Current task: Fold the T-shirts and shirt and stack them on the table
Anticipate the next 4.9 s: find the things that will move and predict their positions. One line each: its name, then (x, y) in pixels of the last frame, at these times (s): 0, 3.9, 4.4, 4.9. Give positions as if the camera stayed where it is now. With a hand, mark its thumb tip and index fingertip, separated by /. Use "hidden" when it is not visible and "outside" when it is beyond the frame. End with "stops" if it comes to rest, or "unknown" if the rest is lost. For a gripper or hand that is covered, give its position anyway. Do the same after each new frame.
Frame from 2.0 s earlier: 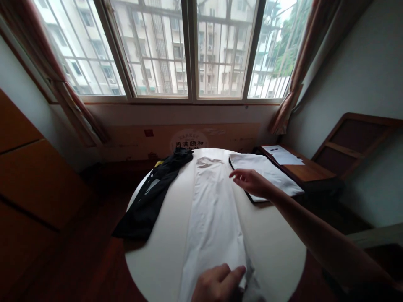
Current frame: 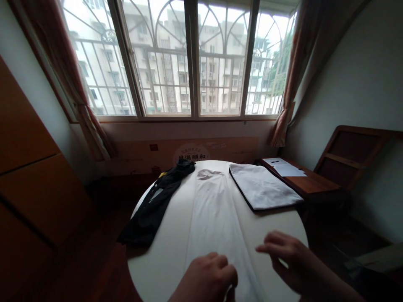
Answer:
right hand: (269, 258)/(252, 255) (203, 173)/(202, 170) (195, 176)/(196, 171) (207, 168)/(206, 167)

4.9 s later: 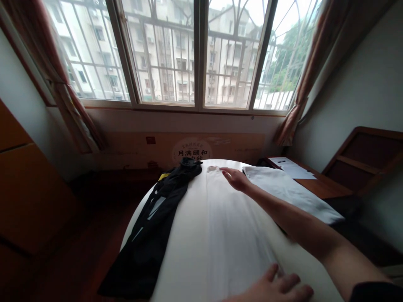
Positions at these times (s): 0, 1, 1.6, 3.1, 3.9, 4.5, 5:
white T-shirt: (234, 226) (234, 226) (233, 237) (238, 257) (244, 273) outside outside
left hand: outside (271, 291)/(257, 253) outside outside outside unknown
right hand: (223, 172)/(219, 168) outside outside outside outside unknown

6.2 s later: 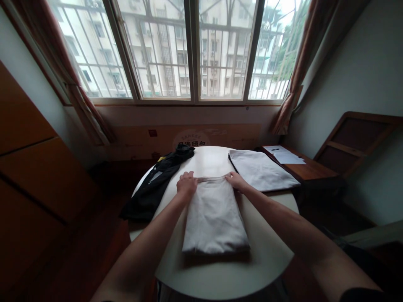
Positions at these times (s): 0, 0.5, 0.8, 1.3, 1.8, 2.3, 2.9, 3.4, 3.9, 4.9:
white T-shirt: (214, 216) (214, 215) (214, 215) (214, 215) (214, 215) (214, 215) (214, 215) (214, 214) (215, 206) (216, 202)
left hand: (198, 180)/(198, 177) (238, 258)/(248, 235) (239, 271)/(250, 240) (238, 265)/(250, 245) (237, 266)/(249, 245) (214, 239)/(216, 230) (190, 248)/(196, 227) (194, 253)/(203, 253) (189, 234)/(195, 234) (197, 223)/(200, 222)
right hand: (224, 177)/(225, 176) (210, 207)/(201, 195) (208, 196)/(202, 186) (199, 199)/(193, 184) (194, 192)/(189, 184) (214, 205)/(204, 192) (245, 265)/(232, 237) (248, 253)/(238, 251) (245, 239)/(238, 239) (255, 228)/(247, 230)

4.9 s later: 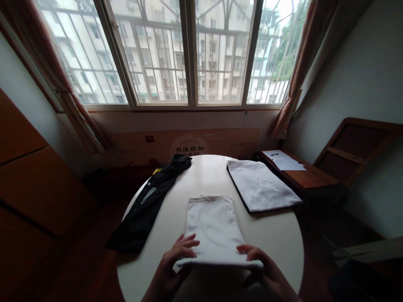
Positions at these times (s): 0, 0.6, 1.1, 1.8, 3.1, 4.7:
white T-shirt: (214, 232) (273, 237) (261, 144) (260, 174) (263, 189) (263, 189)
left hand: (193, 265)/(195, 260) (246, 179)/(243, 181) (256, 133)/(254, 131) (255, 186)/(259, 185) (203, 203)/(206, 201) (204, 205)/(207, 202)
right hand: (257, 269)/(248, 267) (312, 186)/(303, 177) (292, 134)/(291, 133) (286, 187)/(283, 186) (214, 199)/(216, 185) (213, 201)/(211, 191)

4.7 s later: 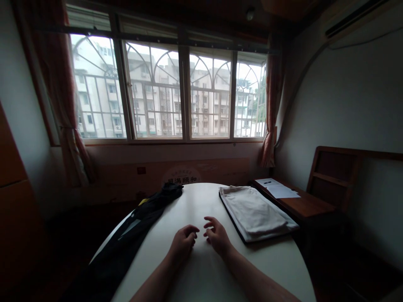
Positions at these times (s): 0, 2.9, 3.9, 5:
black Nike T-shirt: (129, 239) (129, 239) (208, 261) (201, 266)
left hand: (195, 235)/(199, 232) (170, 198)/(168, 198) (228, 288)/(237, 281) unknown
right hand: (206, 231)/(204, 219) (208, 233)/(203, 232) (214, 217)/(206, 221) (254, 203)/(255, 208)

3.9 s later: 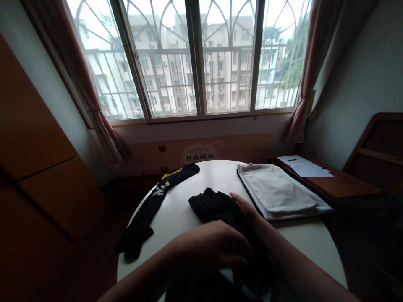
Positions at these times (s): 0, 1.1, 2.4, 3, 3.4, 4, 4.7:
black Nike T-shirt: (224, 231) (209, 228) (216, 248) (213, 259) (203, 238) (204, 204) (205, 242)
right hand: (230, 194)/(222, 196) (276, 182)/(277, 187) (246, 199)/(244, 192) (248, 205)/(241, 193) (251, 182)/(244, 171) (230, 162)/(226, 158) (244, 284)/(230, 274)

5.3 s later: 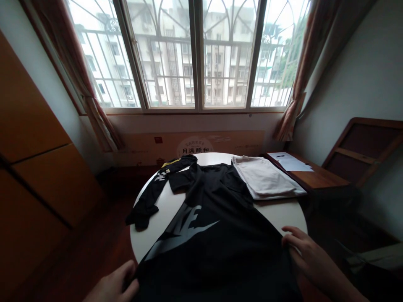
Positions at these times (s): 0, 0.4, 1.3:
black Nike T-shirt: (214, 231) (213, 229) (208, 206)
left hand: (140, 280)/(140, 278) (130, 264)/(129, 260) (189, 171)/(188, 172)
right hand: (288, 247)/(283, 250) (285, 245)/(277, 248) (220, 169)/(223, 166)

